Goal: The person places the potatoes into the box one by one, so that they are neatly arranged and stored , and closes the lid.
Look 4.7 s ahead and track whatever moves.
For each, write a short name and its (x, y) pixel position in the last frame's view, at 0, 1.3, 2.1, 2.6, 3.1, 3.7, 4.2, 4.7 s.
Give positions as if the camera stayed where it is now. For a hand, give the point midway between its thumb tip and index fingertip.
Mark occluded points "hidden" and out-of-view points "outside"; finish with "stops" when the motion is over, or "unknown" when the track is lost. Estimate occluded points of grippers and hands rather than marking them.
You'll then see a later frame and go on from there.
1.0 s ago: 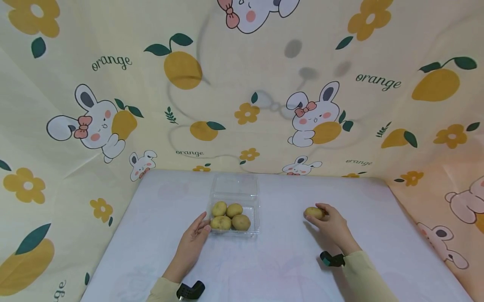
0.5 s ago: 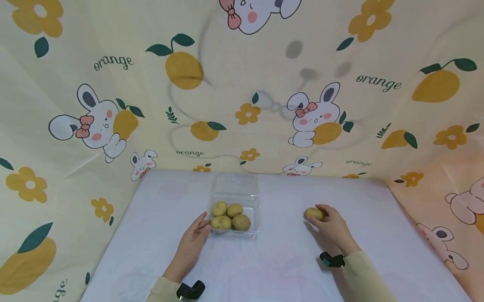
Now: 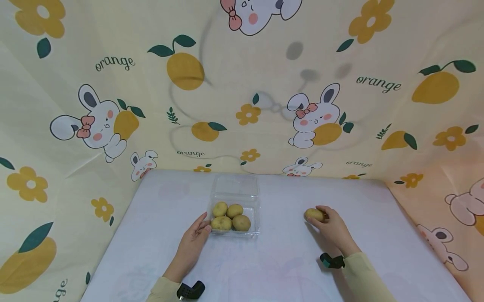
yellow potato: (314, 216) (308, 214) (276, 206) (254, 205) (249, 206) (248, 207) stops
right hand: (316, 212) (310, 212) (278, 206) (255, 205) (251, 206) stops

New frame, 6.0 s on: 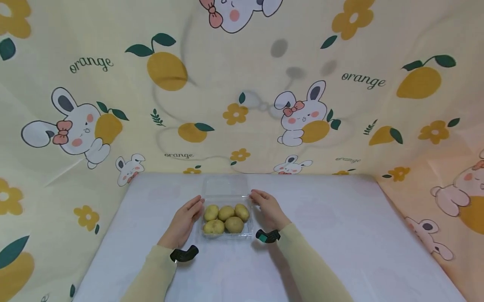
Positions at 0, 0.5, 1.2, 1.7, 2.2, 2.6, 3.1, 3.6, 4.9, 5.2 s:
left hand: (205, 199) (207, 199) (207, 199) (207, 198) (207, 196) (205, 194) (206, 194) (203, 196) (205, 219) (204, 221)
right hand: (257, 192) (255, 192) (255, 193) (256, 192) (256, 192) (257, 191) (257, 191) (258, 192) (258, 220) (258, 224)

